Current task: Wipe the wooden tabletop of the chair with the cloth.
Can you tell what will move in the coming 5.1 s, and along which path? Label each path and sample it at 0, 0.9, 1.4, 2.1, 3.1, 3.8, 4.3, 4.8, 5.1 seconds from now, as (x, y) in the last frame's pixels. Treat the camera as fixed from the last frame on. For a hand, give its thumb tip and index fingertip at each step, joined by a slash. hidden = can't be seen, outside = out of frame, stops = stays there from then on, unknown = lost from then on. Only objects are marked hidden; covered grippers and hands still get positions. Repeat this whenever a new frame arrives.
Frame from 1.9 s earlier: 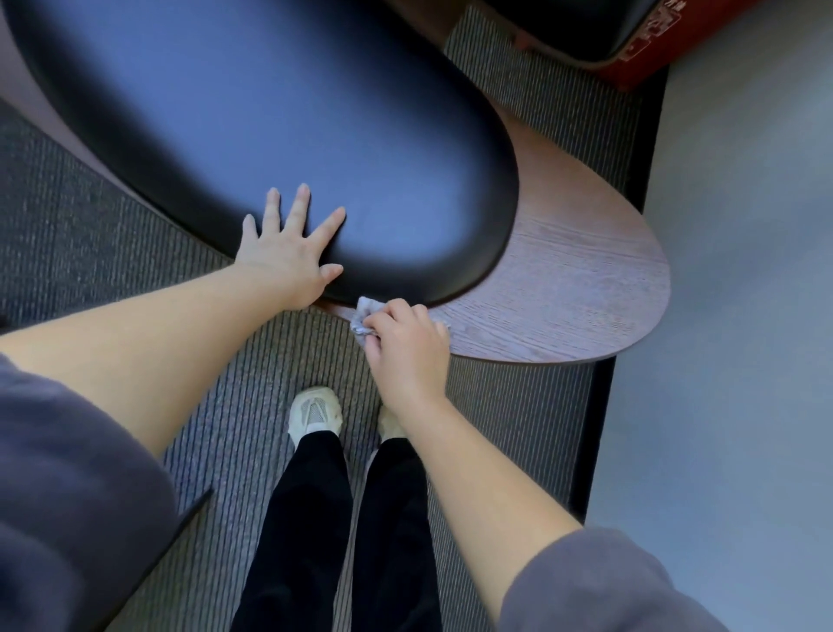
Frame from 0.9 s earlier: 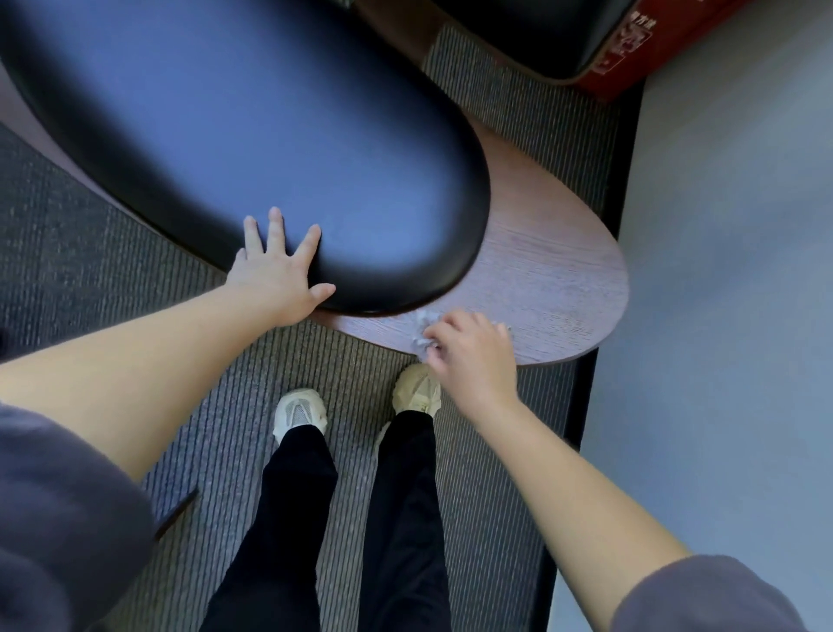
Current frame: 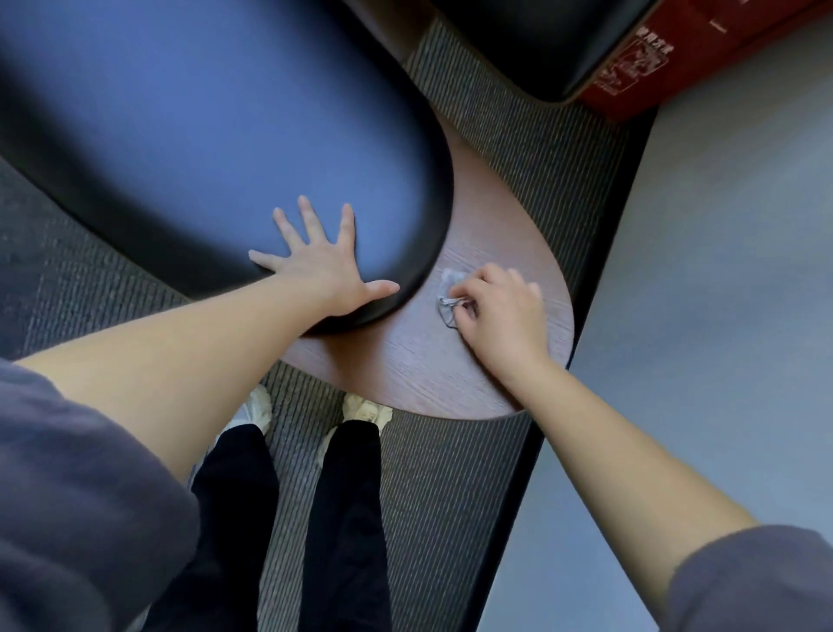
small grey patterned cloth: (452, 297) (463, 173) (498, 226) (498, 246) (497, 358) (466, 328) (442, 298) (468, 375) (344, 370)
left hand: (400, 284)/(346, 204) (420, 287)/(345, 192) (423, 287)/(348, 192) (373, 294)/(331, 224) (358, 308)/(323, 238) (355, 310)/(324, 242) (325, 317)/(321, 248) (300, 313)/(313, 254) (264, 307)/(292, 251)
right hand: (460, 305)/(451, 298) (473, 175)/(461, 171) (507, 232)/(495, 231) (509, 249)/(497, 246) (522, 366)/(506, 364) (483, 335)/(470, 331) (459, 305)/(445, 297) (486, 392)/(478, 383) (357, 387)/(349, 375)

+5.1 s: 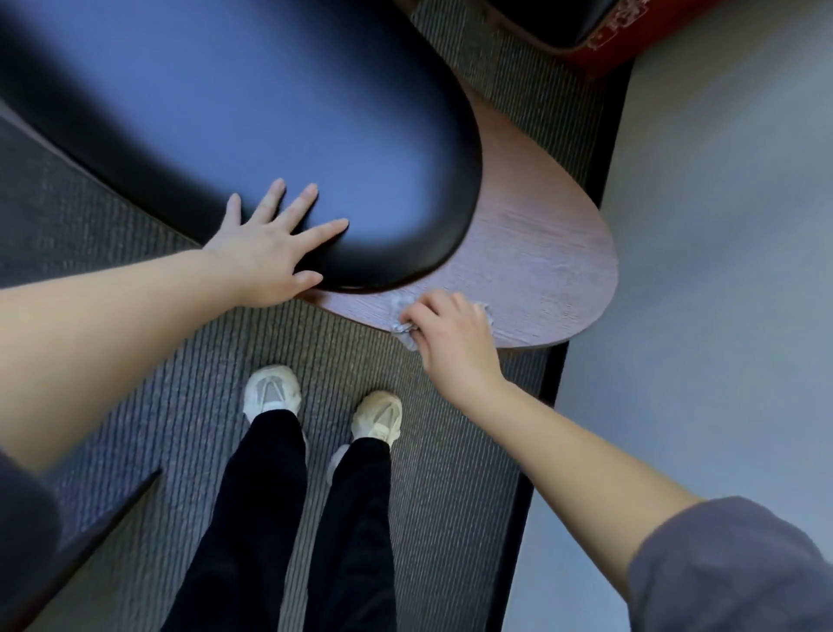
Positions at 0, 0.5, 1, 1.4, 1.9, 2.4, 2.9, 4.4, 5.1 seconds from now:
small grey patterned cloth: (405, 322) (468, 298) (506, 143) (444, 64) (409, 31) (486, 99) (554, 161) (525, 343) (496, 348)
left hand: (322, 268)/(342, 211) (329, 266)/(332, 207) (429, 183)/(406, 134) (455, 161)/(392, 80) (455, 160)/(394, 73) (456, 158)/(393, 76) (435, 188)/(390, 122) (297, 279)/(318, 204) (408, 355)/(406, 363)
right hand: (419, 336)/(411, 325) (482, 311)/(474, 299) (517, 148)/(507, 140) (452, 69)/(446, 62) (415, 38)/(409, 33) (491, 108)/(487, 99) (558, 172)/(556, 164) (488, 332)/(492, 338) (492, 375)/(480, 356)

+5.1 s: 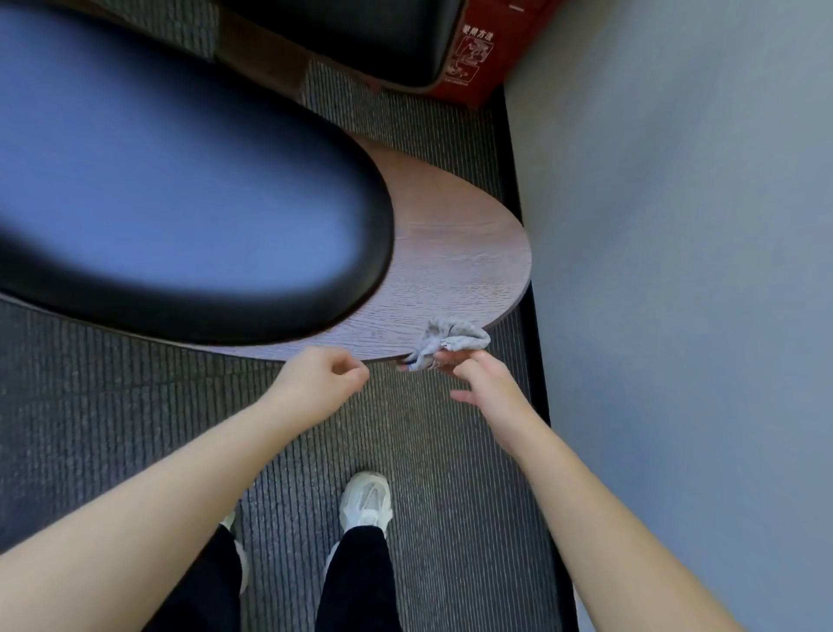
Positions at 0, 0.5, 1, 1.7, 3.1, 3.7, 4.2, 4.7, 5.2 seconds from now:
small grey patterned cloth: (446, 340) (451, 331) (442, 331) (283, 349) (172, 347) (82, 324) (76, 318) outside outside
left hand: (368, 372)/(368, 381) (437, 345)/(425, 354) (431, 344)/(434, 346) (267, 357)/(259, 361) (155, 348)/(136, 337) (54, 318)/(56, 317) (50, 313)/(53, 310) outside/(15, 280) outside
right hand: (452, 366)/(434, 351) (467, 348)/(452, 354) (455, 333)/(466, 333) (285, 354)/(305, 361) (149, 308)/(166, 239) (78, 293)/(102, 203) (67, 296)/(99, 204) (51, 278)/(66, 188) outside

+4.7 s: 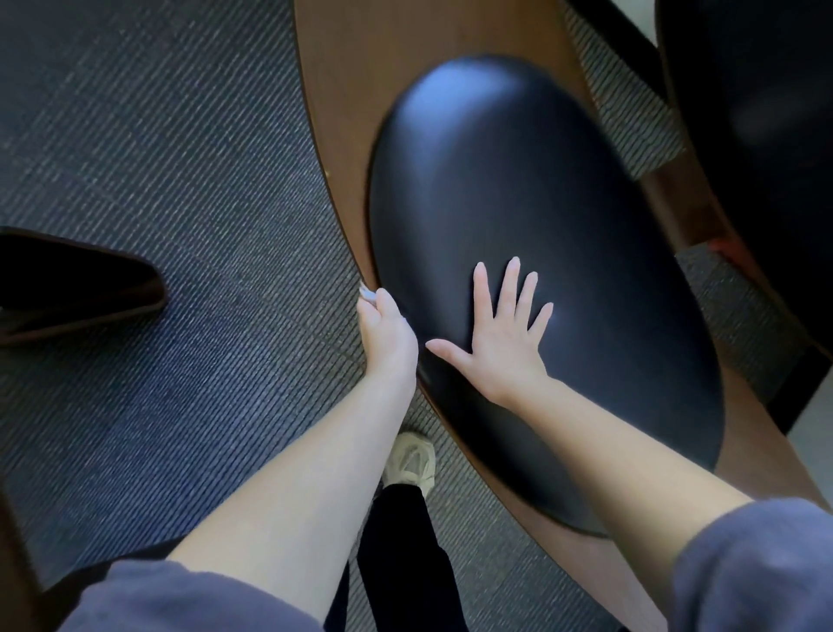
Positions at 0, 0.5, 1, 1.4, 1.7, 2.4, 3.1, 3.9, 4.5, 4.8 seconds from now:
small grey patterned cloth: (367, 293) (321, 139) outside outside outside (590, 87) (615, 148) (633, 156) (623, 124) (608, 142)
left hand: (382, 295)/(387, 294) (347, 129)/(303, 133) outside outside outside (605, 104)/(578, 75) (621, 136)/(621, 133) (606, 163)/(643, 144) (586, 122)/(571, 96) (581, 124)/(568, 97)
right hand: (428, 338)/(483, 267) (409, 218)/(471, 152) (406, 126)/(482, 74) (423, 116)/(496, 64) (445, 126)/(512, 80) (546, 204)/(580, 180) (605, 279)/(625, 261) (624, 204)/(669, 171) (638, 142)/(640, 122) (626, 167)/(608, 156)

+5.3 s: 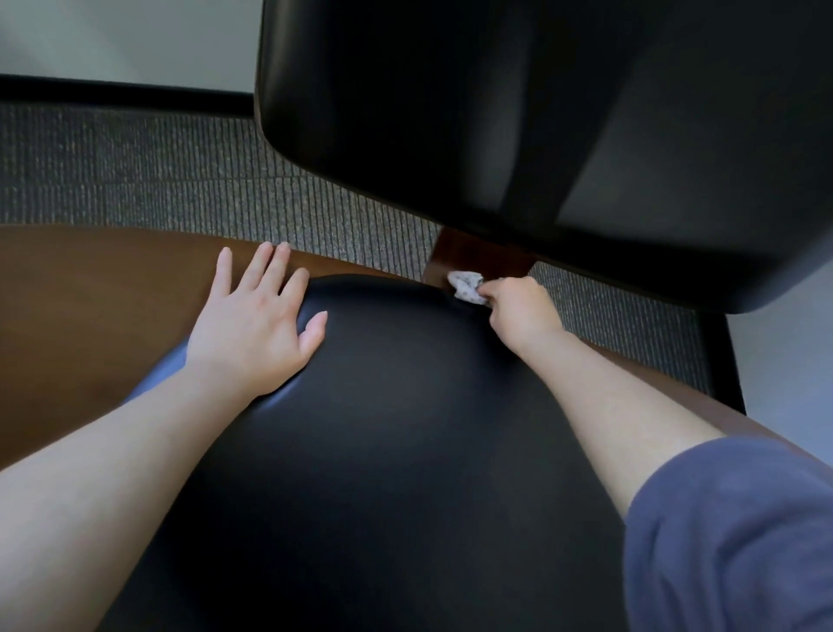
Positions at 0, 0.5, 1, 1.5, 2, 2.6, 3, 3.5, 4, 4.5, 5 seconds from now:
small grey patterned cloth: (467, 287) (612, 343) (498, 295) (436, 275) (457, 276) (474, 260) (498, 264) (517, 270) (478, 260) (458, 264) (463, 270)
left hand: (321, 311)/(293, 275) (399, 339)/(364, 281) stops
right hand: (501, 306)/(474, 296) (636, 361)/(613, 351) (527, 306)/(511, 289) (459, 282)/(440, 279) (466, 283)/(453, 280) (440, 282)/(442, 260) (457, 285)/(468, 255) (494, 291)/(499, 258) (445, 279)/(445, 254) (423, 282)/(426, 258) (435, 288)/(429, 265)

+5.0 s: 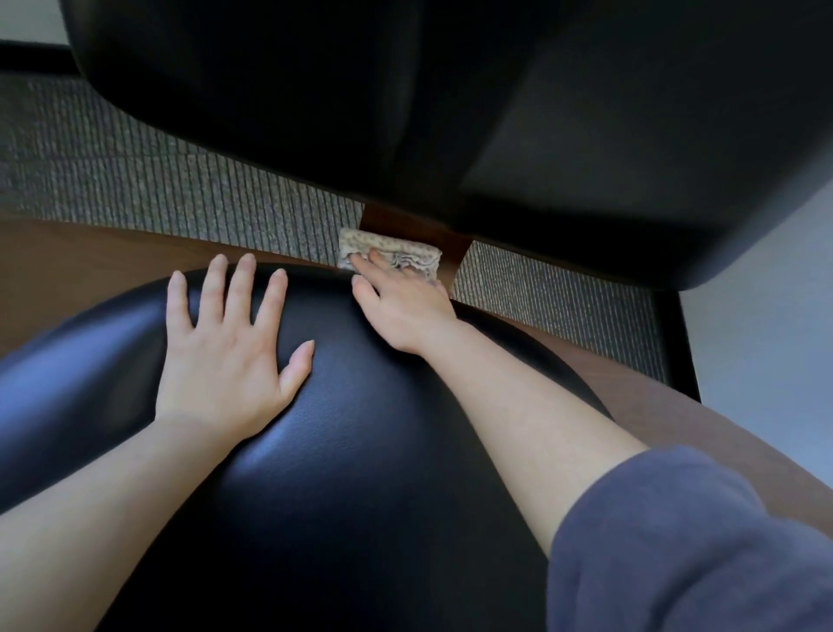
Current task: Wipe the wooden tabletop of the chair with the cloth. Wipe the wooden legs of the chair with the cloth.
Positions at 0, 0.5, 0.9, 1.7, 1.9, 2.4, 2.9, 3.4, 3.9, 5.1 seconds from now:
small grey patterned cloth: (389, 254) (420, 274) (341, 255) (514, 404) outside outside outside (626, 608) (617, 554) (636, 624)
left hand: (305, 339)/(267, 275) (305, 339)/(267, 275) (306, 340)/(268, 275) (394, 441)/(376, 359) outside/(554, 500) unknown
right hand: (355, 276)/(352, 250) (433, 279)/(424, 284) (353, 257)/(345, 255) (546, 380)/(516, 375) (677, 623)/outside unknown

